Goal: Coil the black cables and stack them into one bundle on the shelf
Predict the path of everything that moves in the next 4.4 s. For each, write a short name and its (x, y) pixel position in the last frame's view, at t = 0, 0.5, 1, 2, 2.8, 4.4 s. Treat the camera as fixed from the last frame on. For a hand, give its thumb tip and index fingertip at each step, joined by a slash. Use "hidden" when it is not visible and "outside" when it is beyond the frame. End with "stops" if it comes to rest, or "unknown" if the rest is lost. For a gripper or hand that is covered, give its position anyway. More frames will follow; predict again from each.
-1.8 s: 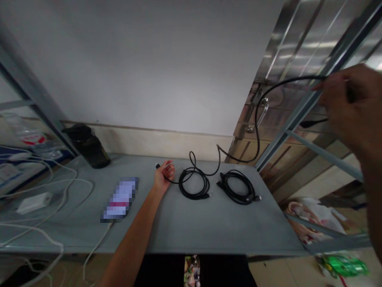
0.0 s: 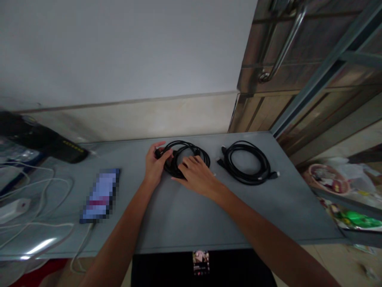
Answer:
black cable: (193, 163) (193, 163) (193, 163) (176, 165) (173, 167) (173, 167)
black cable: (180, 155) (182, 158) (187, 162) (174, 163) (170, 166) (170, 166)
black cable: (247, 161) (247, 161) (247, 161) (247, 161) (247, 161) (189, 103)
left hand: (173, 151)/(165, 143) (174, 152)/(171, 143) (180, 166)/(175, 146) (164, 162)/(168, 147) (150, 144)/(152, 144) (148, 155)/(165, 155)
right hand: (171, 180)/(180, 170) (170, 183)/(178, 173) (172, 190)/(174, 174) (172, 188)/(179, 170) (175, 175)/(181, 157) (141, 59)/(159, 89)

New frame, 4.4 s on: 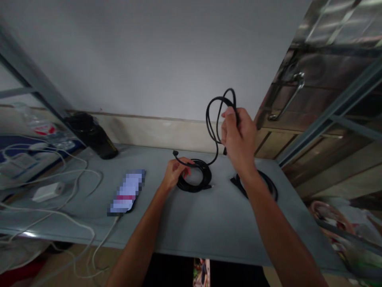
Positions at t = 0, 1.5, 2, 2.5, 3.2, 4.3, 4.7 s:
black cable: (218, 128) (242, 138) (249, 143) (240, 155) (196, 160) (193, 161) (196, 166)
left hand: (187, 161)/(194, 164) (177, 157)/(180, 153) (177, 158)/(180, 153) (179, 156)/(182, 154) (187, 156)/(187, 155) (184, 154)/(183, 153) (183, 153)/(181, 154)

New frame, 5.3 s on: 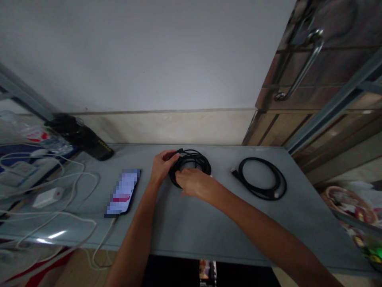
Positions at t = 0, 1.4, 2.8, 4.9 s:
black cable: (262, 179) (262, 179) (257, 188) (305, 94)
left hand: (181, 156)/(177, 152) (184, 163)/(185, 153) (255, 211)/(247, 214) (229, 200)/(234, 197)
right hand: (184, 193)/(180, 178) (189, 194)/(186, 184) (250, 204)/(248, 203) unknown

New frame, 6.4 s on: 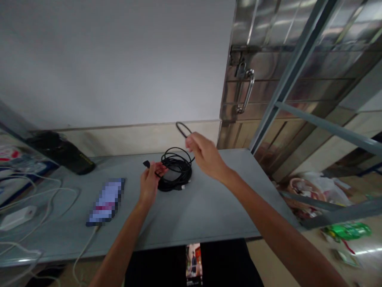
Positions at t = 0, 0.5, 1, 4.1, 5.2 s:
black cable: (178, 155) (174, 165) (178, 170) (189, 178) (187, 181)
left hand: (153, 161)/(162, 164) (155, 168)/(157, 167) (168, 177)/(153, 165) (181, 174)/(181, 162) (165, 163)/(168, 165)
right hand: (189, 141)/(187, 149) (166, 183)/(168, 183) (168, 196)/(169, 184) unknown

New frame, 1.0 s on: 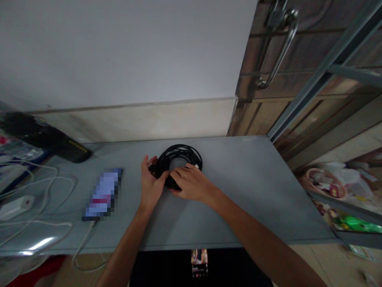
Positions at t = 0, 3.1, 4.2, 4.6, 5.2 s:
black cable: (169, 173) (169, 173) (169, 173) (169, 173) (188, 183)
black cable: (169, 172) (169, 172) (169, 172) (169, 172) (188, 181)
black cable: (172, 167) (172, 167) (172, 167) (172, 167) (189, 178)
black cable: (180, 161) (194, 172) (191, 175) stops
left hand: (169, 169)/(151, 155) (184, 167)/(184, 152) (164, 154)/(169, 156) (166, 153)/(169, 155) (176, 159)/(178, 160)

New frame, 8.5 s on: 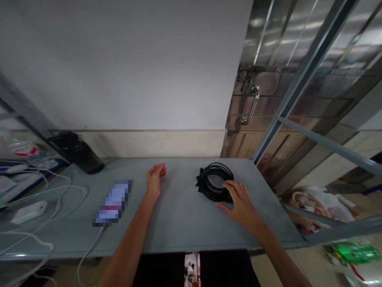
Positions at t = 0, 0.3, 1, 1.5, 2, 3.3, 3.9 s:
black cable: (216, 179) (216, 179) (224, 161) (221, 112) (176, 169) (198, 153) (179, 170)
left hand: (163, 164)/(164, 166) (163, 164)/(165, 167) (162, 163)/(165, 166) (170, 167)/(173, 167) (176, 181)/(179, 175) (149, 166)/(151, 164) (167, 165)/(172, 168)
right hand: (217, 202)/(222, 187) (208, 197)/(215, 190) (223, 159)/(226, 166) (230, 92)/(228, 110) (174, 177)/(171, 176) (246, 157)/(241, 154) (173, 187)/(169, 180)

